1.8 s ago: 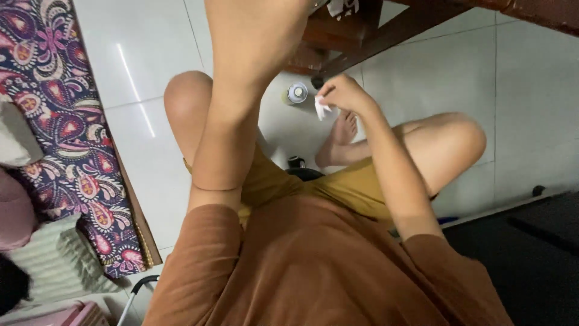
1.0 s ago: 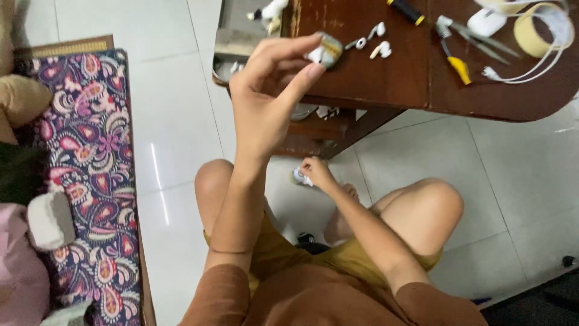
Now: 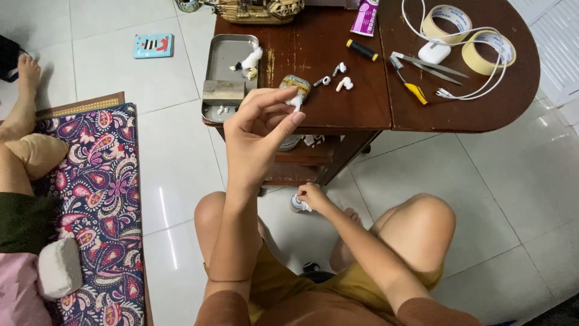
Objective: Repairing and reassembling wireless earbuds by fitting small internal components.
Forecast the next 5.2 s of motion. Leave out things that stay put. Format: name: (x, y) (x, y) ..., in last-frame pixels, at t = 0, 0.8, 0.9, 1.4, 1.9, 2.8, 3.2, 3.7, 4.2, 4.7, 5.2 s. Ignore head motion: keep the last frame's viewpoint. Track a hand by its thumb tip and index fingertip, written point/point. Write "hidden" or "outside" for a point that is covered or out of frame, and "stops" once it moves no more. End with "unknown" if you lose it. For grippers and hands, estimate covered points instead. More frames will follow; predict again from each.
white cleaning wipe: (304, 205) (327, 209) (351, 163) (363, 131) (356, 134) (353, 139) (361, 122) (366, 123) (352, 128) (351, 125) (342, 125)
white earbud: (295, 102) (303, 101) (313, 106) (347, 111) (342, 115) (341, 118) (336, 114) (335, 113) (338, 115) (340, 106) (337, 106)
left hand: (300, 114)/(291, 88) (313, 116)/(302, 90) (322, 120)/(312, 93) (349, 121)/(347, 96) (344, 127)/(330, 87) (347, 132)/(333, 95) (341, 123)/(331, 93) (342, 123)/(332, 95) (347, 122)/(336, 85) (345, 120)/(338, 89) (336, 112)/(342, 91)
right hand: (297, 198)/(298, 196) (319, 198)/(315, 193) (347, 163)/(348, 155) (348, 110)/(351, 107) (344, 114)/(346, 109) (347, 116)/(348, 111) (341, 116)/(341, 104) (339, 111)/(340, 104) (347, 109)/(343, 101) (349, 99)/(349, 97) (338, 103)/(344, 97)

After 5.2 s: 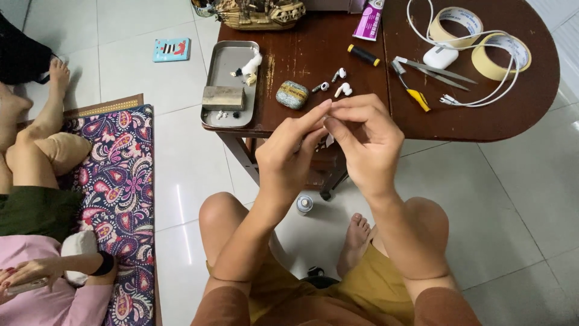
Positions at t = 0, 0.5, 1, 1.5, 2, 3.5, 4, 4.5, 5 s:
white cleaning wipe: (329, 139) (328, 137) (329, 130) (329, 138) (341, 148) (348, 141) (331, 152) (336, 155) (337, 150)
white earbud: (325, 119) (323, 118) (321, 118) (320, 121) (320, 125) (313, 129) (316, 125) (319, 127) (322, 125)
left hand: (324, 124)/(327, 105) (323, 126)/(327, 105) (329, 128)/(321, 98) (325, 127)/(324, 105) (327, 132)/(318, 100) (326, 145)/(310, 118) (325, 140)/(310, 114) (327, 143)/(312, 113) (327, 140)/(316, 111)
right hand: (325, 116)/(332, 110) (329, 109)/(332, 113) (327, 119)/(332, 109) (322, 120)/(327, 115) (326, 128)/(332, 123) (319, 132)/(322, 130) (328, 136)/(320, 134) (329, 140)/(324, 135) (334, 137)/(325, 134)

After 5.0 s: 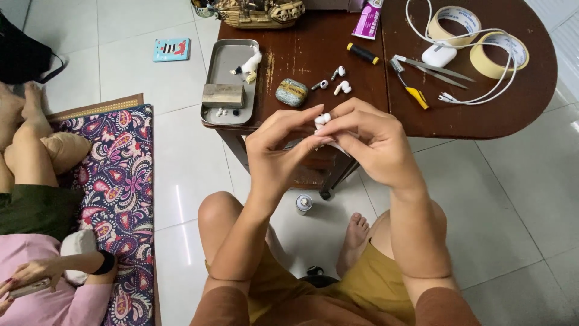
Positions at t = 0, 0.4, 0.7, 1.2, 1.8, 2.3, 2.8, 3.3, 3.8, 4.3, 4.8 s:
white cleaning wipe: (337, 145) (334, 145) (336, 150) (344, 136) (350, 136) (358, 118) (337, 131) (335, 132) (335, 127) (333, 136) (333, 117)
left hand: (327, 135)/(316, 105) (329, 132)/(316, 107) (331, 135)/(318, 110) (326, 130)/(323, 115) (321, 124)/(322, 109) (329, 134)/(324, 111) (325, 128)/(316, 117) (326, 122)/(322, 114) (319, 119)/(313, 109) (319, 124)/(317, 116) (326, 126)/(318, 116)
right hand: (334, 132)/(324, 129) (335, 133)/(321, 131) (326, 134)/(324, 125) (335, 121)/(337, 112) (325, 127)/(327, 121) (352, 104)/(359, 97) (326, 117)/(328, 107) (335, 108)/(325, 108) (328, 112)/(326, 104) (327, 118)/(323, 114) (325, 118)/(328, 108)

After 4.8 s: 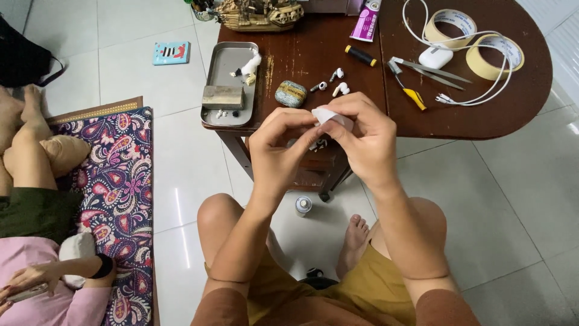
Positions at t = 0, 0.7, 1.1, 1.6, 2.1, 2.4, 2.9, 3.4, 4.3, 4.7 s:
white cleaning wipe: (332, 119) (335, 118) (337, 117) (311, 125) (340, 128) (372, 100) (420, 99) (360, 123) (388, 83) (367, 98)
white earbud: (322, 123) (324, 125) (320, 118) (317, 120) (314, 122) (288, 105) (310, 109) (328, 116) (367, 73) (344, 91)
left hand: (324, 127)/(317, 117) (331, 130)/(320, 113) (322, 123)/(318, 102) (313, 124)/(316, 107) (313, 123)/(311, 105) (283, 111)/(280, 94) (304, 114)/(305, 99) (325, 122)/(326, 105) (263, 232)/(326, 198) (266, 185)/(302, 176)
right hand: (324, 119)/(327, 109) (331, 113)/(334, 108) (331, 113)/(332, 108) (315, 124)/(313, 114) (322, 121)/(319, 114) (382, 93)/(382, 91) (400, 95)/(393, 81) (333, 122)/(330, 115) (381, 81)/(379, 77) (361, 94)/(356, 88)

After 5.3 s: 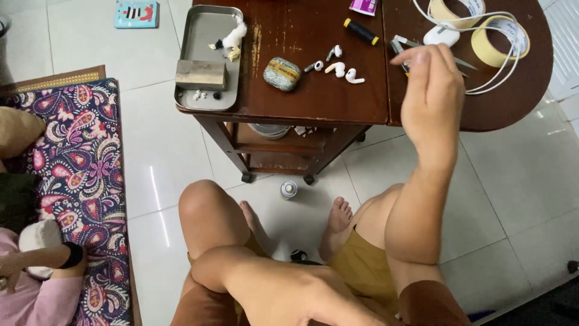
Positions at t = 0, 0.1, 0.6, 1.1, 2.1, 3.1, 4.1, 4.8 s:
white cleaning wipe: (406, 68) (400, 49) (405, 53) (409, 57) stops
white earbud with taped stem: (336, 69) (336, 69) (337, 70) (328, 103) (330, 120) (345, 133) (348, 147) (343, 142)
left hand: (342, 287)/(410, 264) (340, 300)/(410, 278) (372, 293)/(409, 255) (315, 110)/(313, 81) (321, 112)/(326, 110) (332, 135)/(331, 129) (335, 143)/(330, 135) (335, 144)/(332, 140)
right hand: (425, 52)/(398, 59) (414, 47)/(392, 44) (328, 74)/(339, 59) (324, 101)/(331, 87) (330, 114)/(329, 105) (346, 135)/(347, 118) (343, 151)/(353, 131) (344, 141)/(340, 136)

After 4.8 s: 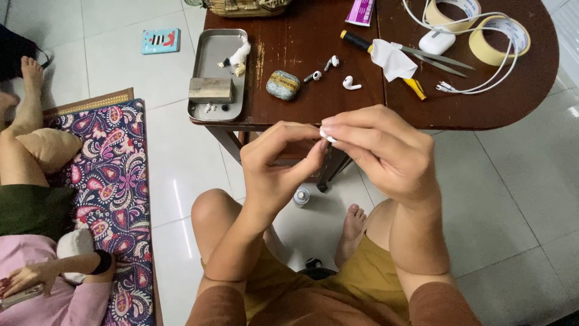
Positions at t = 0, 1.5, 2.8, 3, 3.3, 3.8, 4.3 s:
white earbud with taped stem: (327, 134) (329, 120) (334, 138) (335, 156) (331, 163) (341, 182) (344, 184)
left hand: (326, 139)/(323, 136) (332, 132)/(329, 123) (331, 150)/(328, 143) (328, 162)/(319, 160) (327, 172)/(321, 168) (329, 190)/(323, 189) (329, 193)/(321, 188)
right hand: (330, 135)/(325, 130) (328, 122)/(328, 119) (338, 129)/(333, 124) (339, 147)/(332, 142) (336, 161)/(330, 150) (353, 184)/(350, 175) (351, 192)/(358, 174)

